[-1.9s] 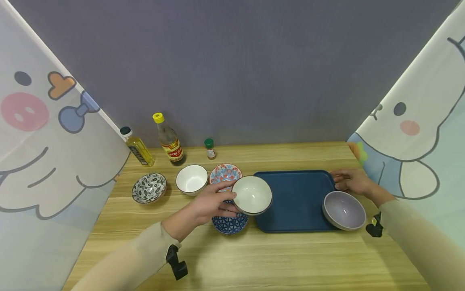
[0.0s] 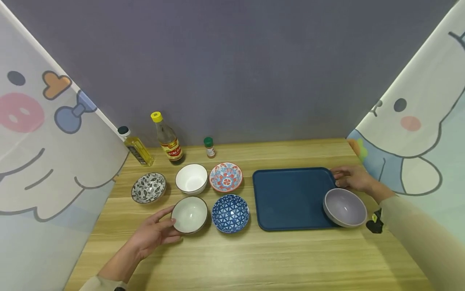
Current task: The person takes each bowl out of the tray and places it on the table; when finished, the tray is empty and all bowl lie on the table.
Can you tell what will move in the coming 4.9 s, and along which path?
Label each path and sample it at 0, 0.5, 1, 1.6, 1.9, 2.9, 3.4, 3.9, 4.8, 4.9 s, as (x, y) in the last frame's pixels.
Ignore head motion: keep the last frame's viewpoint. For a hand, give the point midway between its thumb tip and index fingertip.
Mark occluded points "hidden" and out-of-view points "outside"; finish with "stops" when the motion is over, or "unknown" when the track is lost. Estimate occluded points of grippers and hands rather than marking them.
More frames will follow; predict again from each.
left hand: (171, 216) (171, 217) (171, 215) (189, 186) (232, 181) (322, 195) (331, 201) (336, 206) (331, 204) (329, 204)

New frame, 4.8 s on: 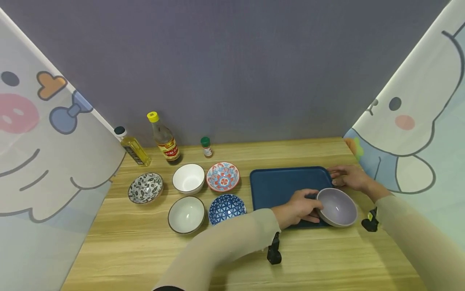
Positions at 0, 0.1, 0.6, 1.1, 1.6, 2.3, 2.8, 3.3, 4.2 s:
purple bowl: (336, 208) (334, 208) (325, 206) (309, 197) (275, 188) (210, 185) (174, 193) (153, 207) (142, 224)
left hand: (327, 203) (325, 203) (315, 201) (296, 191) (261, 184) (192, 186) (152, 195) (130, 208) (116, 232)

